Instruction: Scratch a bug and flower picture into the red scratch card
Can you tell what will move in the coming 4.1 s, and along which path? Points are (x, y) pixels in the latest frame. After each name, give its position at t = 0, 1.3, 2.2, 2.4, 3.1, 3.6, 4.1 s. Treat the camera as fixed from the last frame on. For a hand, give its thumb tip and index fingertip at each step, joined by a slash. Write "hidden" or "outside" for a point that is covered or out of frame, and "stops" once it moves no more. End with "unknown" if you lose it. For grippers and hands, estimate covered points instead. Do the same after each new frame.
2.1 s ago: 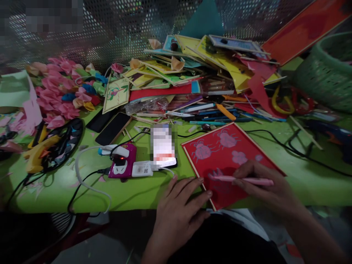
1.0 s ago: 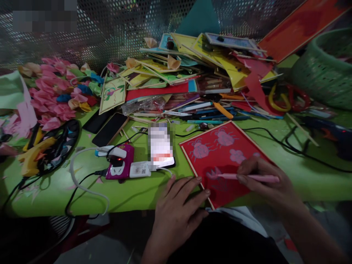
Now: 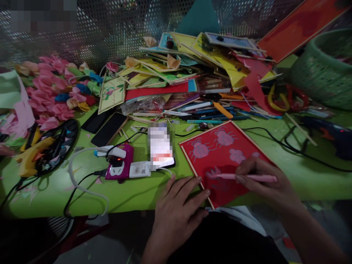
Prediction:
pink pen: (245, 177) (249, 178) (247, 173) (247, 173) (249, 175) (246, 178) (256, 175)
right hand: (234, 175)/(241, 180) (236, 174)/(243, 180) (236, 168)/(241, 174) (236, 170)/(242, 176) (238, 170)/(245, 177) (236, 175)/(242, 180) (246, 172)/(251, 174)

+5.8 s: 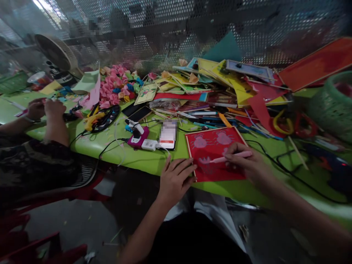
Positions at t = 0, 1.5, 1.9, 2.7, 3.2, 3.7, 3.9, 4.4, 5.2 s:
right hand: (224, 155)/(229, 158) (219, 158)/(226, 162) (219, 158)/(226, 163) (219, 159)/(226, 164) stops

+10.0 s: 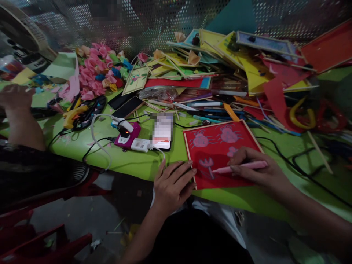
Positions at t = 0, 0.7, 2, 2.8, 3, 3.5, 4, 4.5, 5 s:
pink pen: (240, 167) (248, 181) (246, 180) (250, 179) (252, 179) (257, 177) (254, 178) (250, 179) (247, 181)
right hand: (230, 165)/(237, 170) (237, 179)/(244, 182) (234, 177)/(240, 181) (238, 174)/(243, 179) (241, 175)/(245, 179) (244, 173)/(251, 178) (241, 173)/(246, 179) (238, 175)/(243, 180) (236, 178)/(241, 184)

